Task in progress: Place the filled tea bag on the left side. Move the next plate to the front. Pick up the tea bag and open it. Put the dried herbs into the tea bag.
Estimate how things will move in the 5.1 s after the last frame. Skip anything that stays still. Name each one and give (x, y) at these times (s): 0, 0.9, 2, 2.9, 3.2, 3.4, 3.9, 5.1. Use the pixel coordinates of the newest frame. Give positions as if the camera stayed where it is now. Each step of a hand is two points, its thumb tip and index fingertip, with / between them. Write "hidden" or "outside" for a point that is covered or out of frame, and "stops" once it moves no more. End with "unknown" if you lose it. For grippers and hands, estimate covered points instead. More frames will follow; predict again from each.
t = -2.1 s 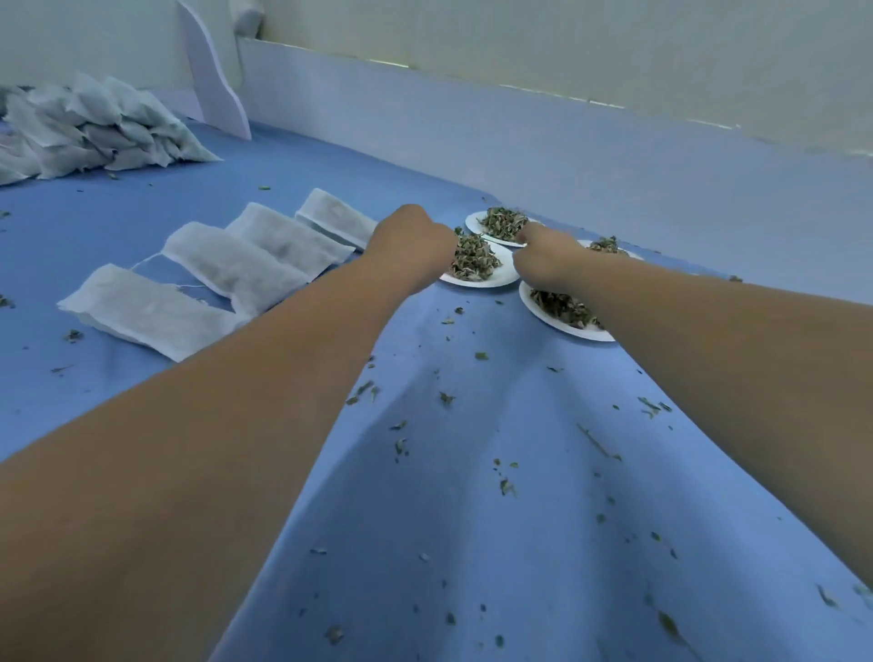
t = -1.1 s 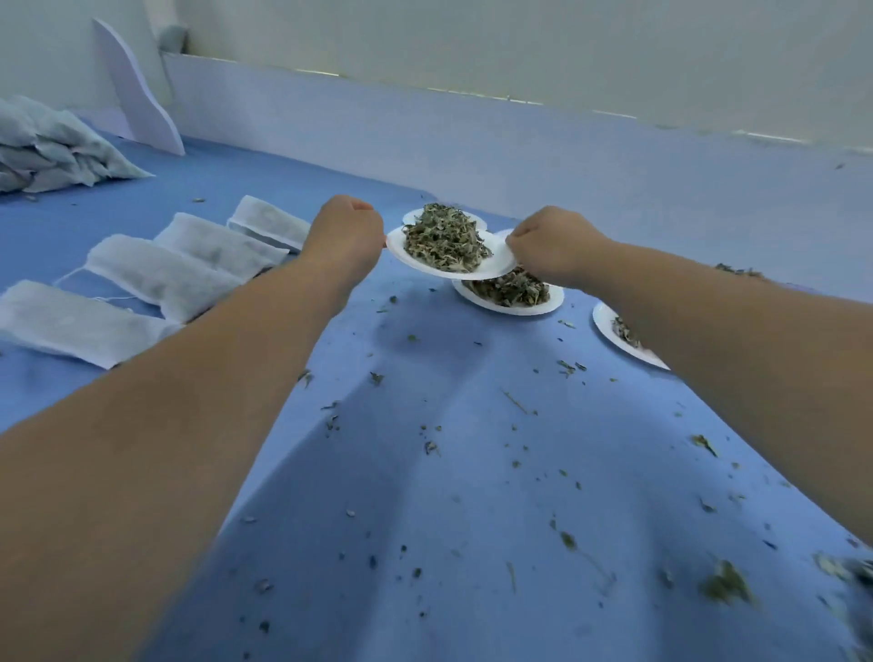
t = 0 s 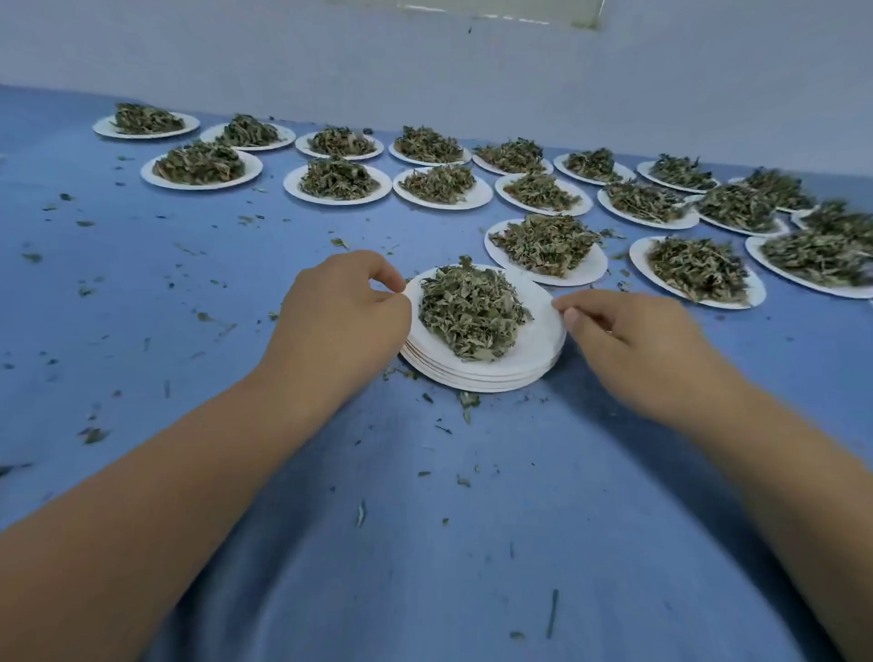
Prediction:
white drawstring tea bag: hidden outside (637, 202) (367, 194) (368, 219) (371, 229) (364, 218) (264, 201)
heap of dried herbs: (472, 311) (447, 295) stops
left hand: (390, 298)/(406, 293) (729, 361)/(728, 349) (653, 237)/(647, 28) (374, 224)/(365, 160) (381, 242)/(392, 183) (377, 259)/(399, 161) (365, 268)/(377, 192) (251, 222)/(279, 174)
right hand: (575, 308)/(551, 317) (839, 356)/(854, 395) (646, 146)/(689, 130) (400, 159)/(396, 179) (378, 228)/(356, 226) (355, 276)/(364, 274) (322, 269)/(381, 282) (431, 350)/(427, 254)

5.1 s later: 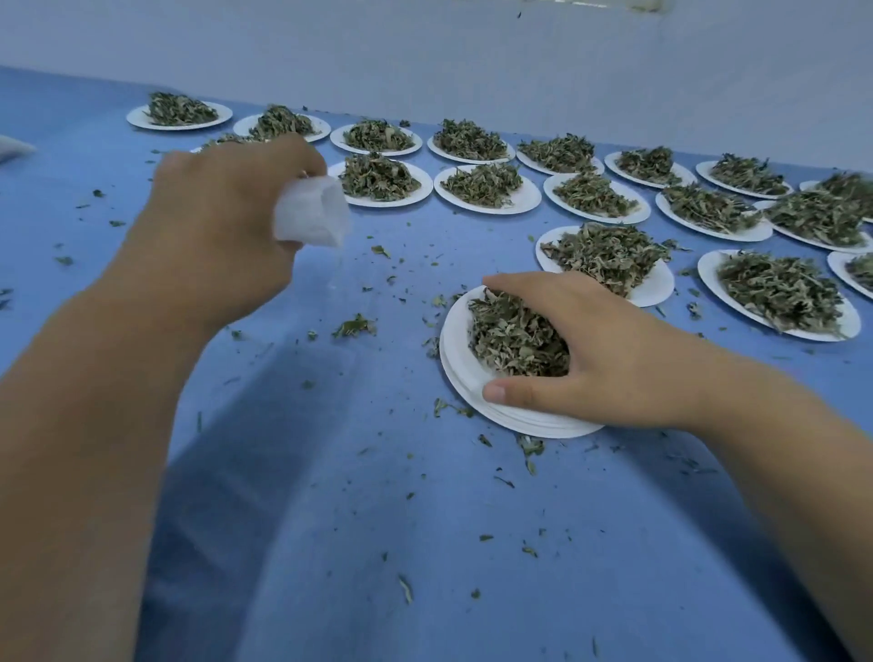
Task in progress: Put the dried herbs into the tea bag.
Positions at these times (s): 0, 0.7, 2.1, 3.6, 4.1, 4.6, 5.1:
white drawstring tea bag: (308, 212) (456, 290) (387, 279) hidden (535, 254) (556, 252) (565, 236)
heap of dried herbs: (518, 336) (560, 312) (565, 331) (568, 327) (567, 329) (564, 336) (554, 334)
left hand: (292, 232)/(324, 180) (448, 308)/(456, 261) (485, 325)/(538, 258) (516, 340)/(599, 206) (524, 291)/(528, 295) (524, 288)/(526, 303) (521, 285)/(523, 306)
right hand: (493, 390)/(485, 273) (534, 314)/(525, 277) (522, 316)/(525, 287) (552, 317)/(551, 245) (570, 315)/(557, 272) (535, 300)/(561, 286) (568, 301)/(564, 275)

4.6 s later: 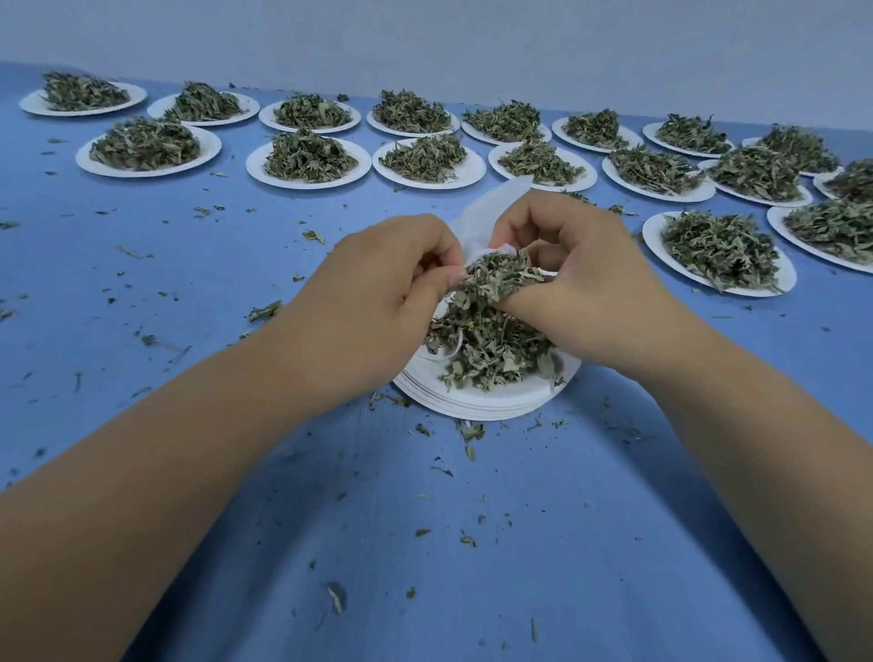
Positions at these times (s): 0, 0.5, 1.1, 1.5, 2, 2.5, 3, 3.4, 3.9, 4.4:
white drawstring tea bag: (480, 225) (489, 207) (481, 219) (460, 218) (455, 235) (456, 258) (463, 266) (470, 264) (464, 241) (350, 185)
heap of dried herbs: (494, 314) (487, 313) (490, 308) (475, 322) (476, 334) (473, 335) (471, 342) (472, 344) stops
left hand: (452, 266)/(454, 281) (447, 263)/(449, 285) (449, 256)/(451, 271) (435, 240)/(434, 259) (457, 267)/(454, 285) (438, 237)/(440, 253) (444, 245)/(448, 261) (447, 250)/(452, 262) (444, 266)/(454, 249) (351, 226)/(339, 133)
right hand: (462, 277)/(489, 261) (502, 276)/(494, 249) (498, 278)/(492, 239) (498, 251)/(479, 237) (464, 275)/(476, 263) (473, 269)/(464, 226) (465, 268)/(460, 240) (454, 285)/(463, 230) (474, 262)/(469, 249) (379, 187)/(376, 166)

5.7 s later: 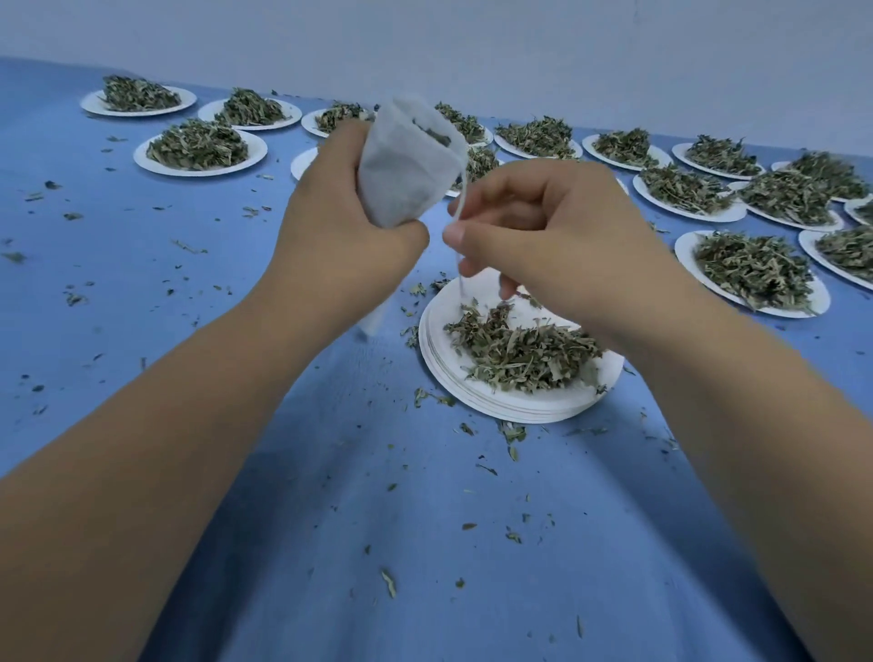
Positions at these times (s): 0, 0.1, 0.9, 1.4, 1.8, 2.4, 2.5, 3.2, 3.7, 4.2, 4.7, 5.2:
white drawstring tea bag: (405, 171) (414, 175) (379, 176) (433, 268) (436, 275) (469, 280) (466, 281) (473, 302) (471, 299) (476, 298) (506, 293) (507, 286)
heap of dried herbs: (525, 351) (525, 351) (525, 351) (500, 341) (522, 296) (520, 273) (521, 277) (532, 312) (520, 297) (512, 323) (528, 348) (528, 348)
left hand: (418, 218)/(403, 160) (427, 222)/(412, 159) (434, 189)/(401, 144) (405, 291)/(438, 241) (411, 296)/(418, 260) (434, 291)/(439, 264) (436, 291)/(444, 263) (438, 305)/(455, 272) (451, 313)/(461, 277) (457, 309)/(468, 278) (490, 300)/(502, 271) (526, 311)/(554, 232)
right hand: (457, 231)/(460, 223) (448, 226)/(454, 229) (437, 286)/(424, 208) (472, 367)/(454, 294) (484, 305)/(482, 300) (478, 293)/(486, 280) (474, 296)/(478, 282) (519, 334)/(502, 301) (508, 318)/(511, 294) (503, 302)/(498, 283) (516, 280)/(545, 254) (505, 294)/(509, 252)

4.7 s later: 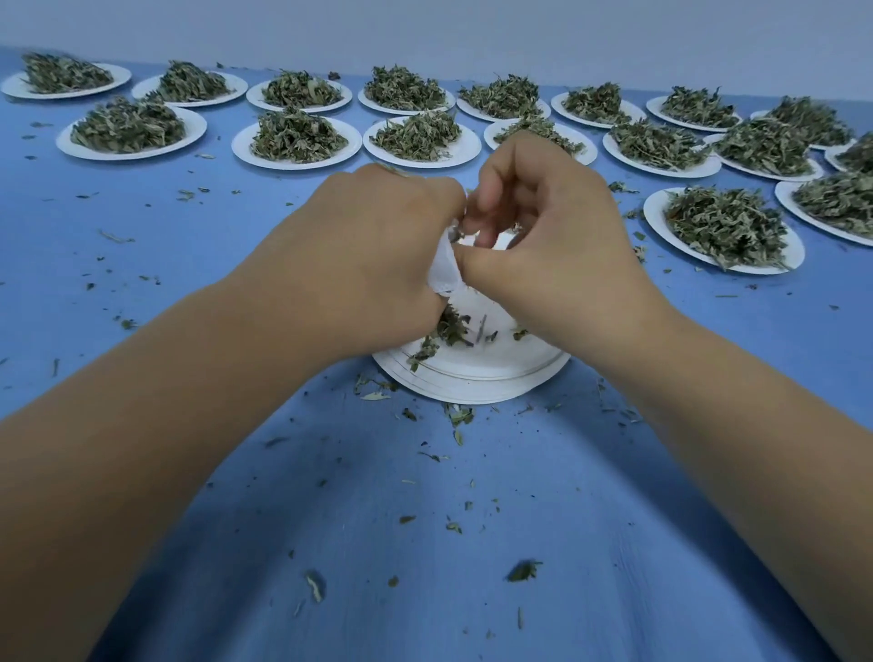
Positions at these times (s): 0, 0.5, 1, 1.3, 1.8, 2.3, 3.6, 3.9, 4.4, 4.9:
white drawstring tea bag: (445, 265) (445, 257) (393, 255) (386, 230) (353, 210) (389, 232) (386, 232) (385, 231) (398, 221) (378, 200)
heap of dried herbs: (450, 328) (450, 328) (450, 328) (450, 328) (450, 328) (433, 323) (457, 359) (487, 365) (509, 178) (413, 142)
left hand: (431, 274)/(440, 241) (466, 283)/(490, 193) (404, 278)/(399, 232) (381, 253)/(361, 228) (338, 240)/(327, 222) (384, 266)/(359, 249) (376, 268)/(356, 254) (379, 267)/(357, 253) (385, 255)/(378, 220) (397, 234)/(347, 228)
right hand: (453, 250)/(481, 218) (443, 266)/(447, 219) (403, 264)/(399, 215) (392, 212)/(392, 185) (464, 204)/(442, 183) (423, 292)/(432, 280) (418, 344)/(449, 349) (439, 322)/(506, 361) (522, 62)/(545, 111) (423, 82)/(393, 54)

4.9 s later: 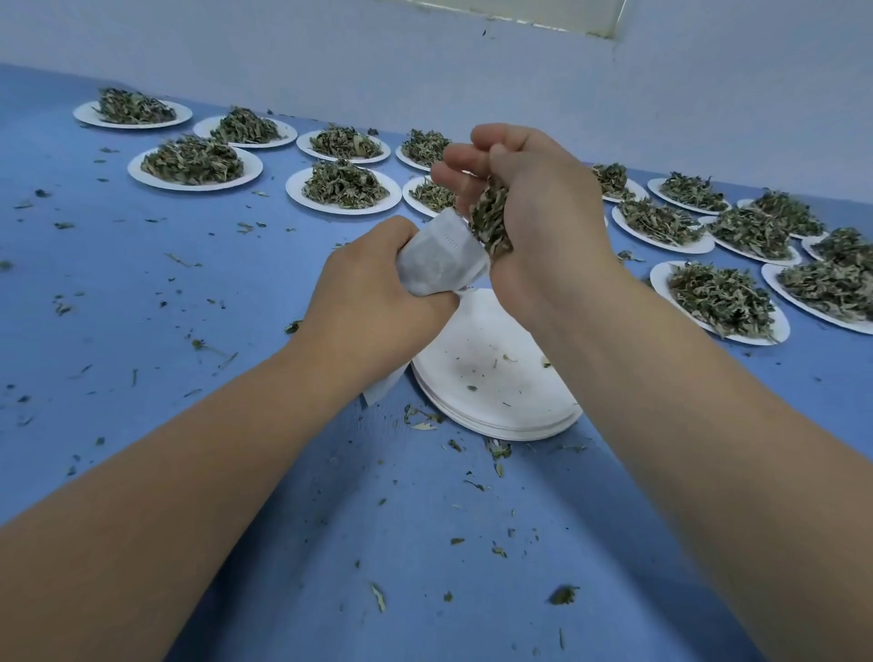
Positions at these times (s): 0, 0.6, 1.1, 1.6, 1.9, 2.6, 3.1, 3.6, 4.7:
white drawstring tea bag: (439, 255) (442, 261) (456, 275) (456, 276) (448, 270) (425, 264) (431, 281) (437, 285) (432, 269)
heap of dried herbs: (491, 218) (479, 230) (499, 271) (482, 259) (472, 252) (452, 252) (462, 272) (468, 279) (461, 249)
left hand: (452, 284)/(409, 276) (465, 287)/(455, 249) (450, 300)/(458, 239) (456, 308)/(448, 269) (465, 304)/(436, 272) (437, 291)/(406, 270) (427, 309)/(421, 276) (425, 311)/(422, 279) (435, 300)/(423, 262)
right hand: (491, 167)/(472, 145) (458, 188)/(424, 182) (435, 98)/(405, 195) (450, 125)/(410, 205) (507, 140)/(461, 199) (496, 349)/(477, 345) (484, 391)/(461, 378) (483, 436)/(466, 388) (470, 263)/(449, 230)

